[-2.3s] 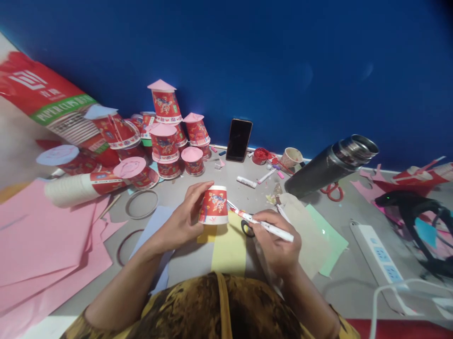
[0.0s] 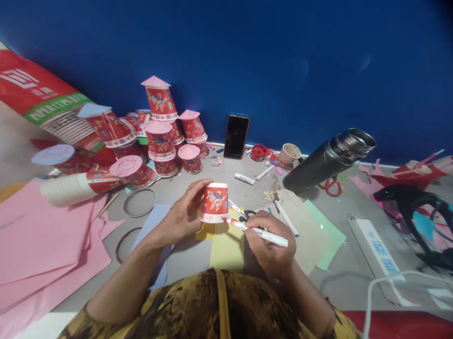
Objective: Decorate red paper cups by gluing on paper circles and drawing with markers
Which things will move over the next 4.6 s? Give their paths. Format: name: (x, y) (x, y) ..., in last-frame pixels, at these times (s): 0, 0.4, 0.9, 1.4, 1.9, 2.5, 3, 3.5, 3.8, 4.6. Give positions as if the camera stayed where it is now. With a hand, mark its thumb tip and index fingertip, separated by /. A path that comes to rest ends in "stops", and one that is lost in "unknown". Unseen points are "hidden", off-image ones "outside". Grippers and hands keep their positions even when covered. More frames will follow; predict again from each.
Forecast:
white marker with red tip: (258, 232) (260, 231) (261, 230) (258, 231) (259, 231) (253, 217) (246, 227) (261, 218) (250, 234) (241, 238)
left hand: (211, 219)/(212, 183) (211, 219)/(213, 183) (212, 222)/(216, 183) (207, 221)/(218, 187) (209, 221)/(216, 185) (217, 223)/(213, 182) (221, 233)/(217, 185) (203, 209)/(217, 174) (206, 212)/(219, 178) (209, 216)/(220, 184)
right hand: (248, 227)/(245, 234) (251, 225)/(248, 231) (252, 225)/(249, 232) (249, 227)/(247, 234) (250, 225)/(247, 232) (240, 222)/(240, 217) (239, 227)/(234, 230) (257, 230)/(248, 206) (240, 230)/(233, 227) (231, 232)/(226, 236)

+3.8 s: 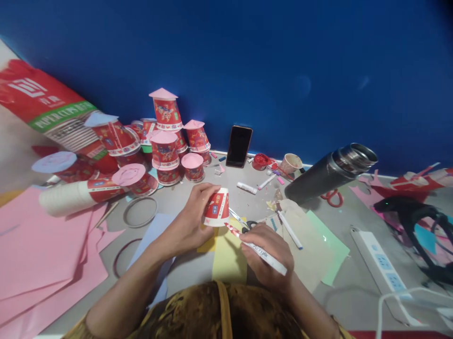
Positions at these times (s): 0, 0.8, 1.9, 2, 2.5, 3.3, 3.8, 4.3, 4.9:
white marker with red tip: (256, 249) (247, 253) (252, 248) (252, 250) (248, 253) (260, 248) (266, 245) stops
left hand: (209, 223)/(223, 189) (212, 227)/(225, 194) (210, 228)/(225, 195) (210, 228)/(224, 195) (213, 231)/(227, 196) (210, 228)/(223, 194) stops
right hand: (246, 244)/(239, 241) (237, 247)/(232, 251) (244, 242)/(237, 248) (243, 243)/(237, 249) (239, 248)/(233, 255) (250, 239)/(245, 246) (255, 236)/(252, 242) (250, 240)/(246, 245) (253, 239)/(250, 247)

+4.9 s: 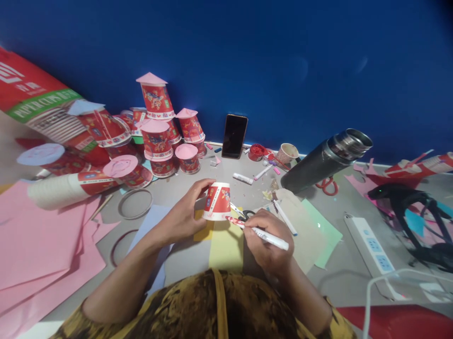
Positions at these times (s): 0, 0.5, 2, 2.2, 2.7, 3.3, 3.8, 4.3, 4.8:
red patterned paper cup: (218, 202) (219, 202) (219, 203) (219, 204) (221, 200) (228, 203) (214, 201) (214, 203) (216, 204)
white marker with red tip: (258, 233) (258, 233) (260, 234) (256, 236) (265, 225) (256, 232) (260, 231) (250, 236) (249, 236)
left hand: (205, 218)/(216, 182) (205, 217)/(216, 183) (207, 219)/(219, 184) (207, 218)/(218, 185) (208, 219)/(217, 183) (222, 227)/(218, 181) (208, 217)/(215, 181) (204, 218)/(217, 183) (205, 219)/(219, 185)
right hand: (248, 225)/(245, 233) (247, 226)/(244, 233) (249, 225)/(245, 232) (245, 228)/(241, 235) (253, 221)/(247, 220) (246, 221)/(242, 221) (245, 226)/(242, 225) (238, 229)/(235, 231) (235, 230)/(233, 232)

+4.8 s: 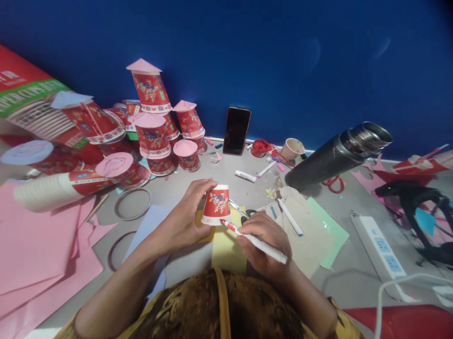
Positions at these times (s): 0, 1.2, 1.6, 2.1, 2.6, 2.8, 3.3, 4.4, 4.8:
white marker with red tip: (255, 241) (260, 241) (253, 240) (260, 238) (261, 237) (258, 239) (259, 239) (270, 229) (274, 231)
right hand: (239, 235)/(237, 237) (248, 236)/(242, 237) (243, 236)/(237, 239) (248, 234)/(243, 238) (250, 232)/(245, 238) (247, 235)/(242, 240) (246, 234)/(242, 241) (256, 222)/(254, 230) (260, 225)/(257, 232)

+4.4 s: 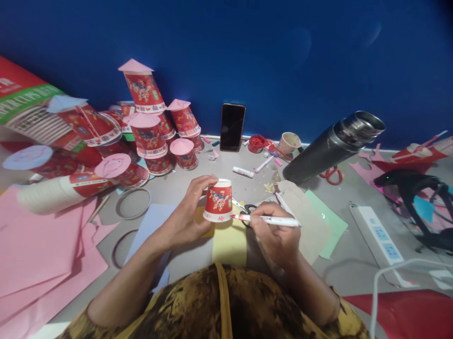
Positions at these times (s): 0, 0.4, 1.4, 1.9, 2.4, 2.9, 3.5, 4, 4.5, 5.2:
white marker with red tip: (265, 220) (269, 223) (266, 226) (271, 222) (271, 223) (267, 224) (269, 223) (265, 229) (266, 231) (272, 225)
left hand: (208, 217)/(221, 182) (211, 218)/(215, 180) (213, 220)/(214, 181) (214, 217)/(213, 180) (212, 221)/(213, 181) (212, 222)/(215, 182) (212, 222)/(213, 182) (210, 221)/(214, 182) (211, 222)/(215, 183) (212, 218)/(209, 179)
right hand: (252, 215)/(250, 222) (256, 217)/(252, 224) (252, 220)/(249, 227) (257, 217)/(255, 223) (256, 217)/(253, 224) (253, 218)/(251, 226) (255, 217)/(254, 225) (252, 225)/(249, 230) (253, 226)/(249, 232) (258, 220)/(255, 225)

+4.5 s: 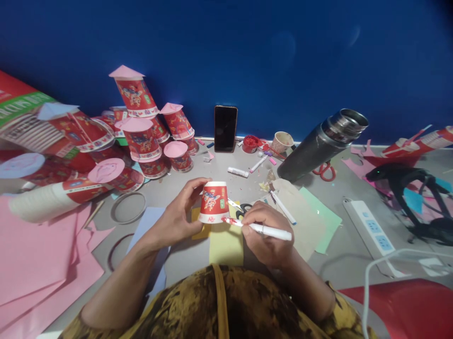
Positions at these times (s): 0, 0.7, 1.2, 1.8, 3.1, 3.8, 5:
red patterned paper cup: (214, 202) (212, 198) (216, 204) (216, 203) (214, 200) (205, 198) (207, 196)
white marker with red tip: (258, 228) (265, 222) (261, 219) (266, 214) (243, 217) (241, 228) (248, 216)
left hand: (206, 223)/(209, 184) (208, 218)/(203, 180) (208, 225)/(211, 184) (209, 223)/(211, 184) (216, 222)/(208, 174) (207, 211)/(206, 179) (205, 208)/(207, 178)
right hand: (246, 224)/(242, 230) (251, 218)/(248, 223) (247, 218)/(248, 225) (252, 211)/(252, 217) (236, 214)/(231, 215) (232, 225)/(223, 223) (241, 212)/(233, 207)

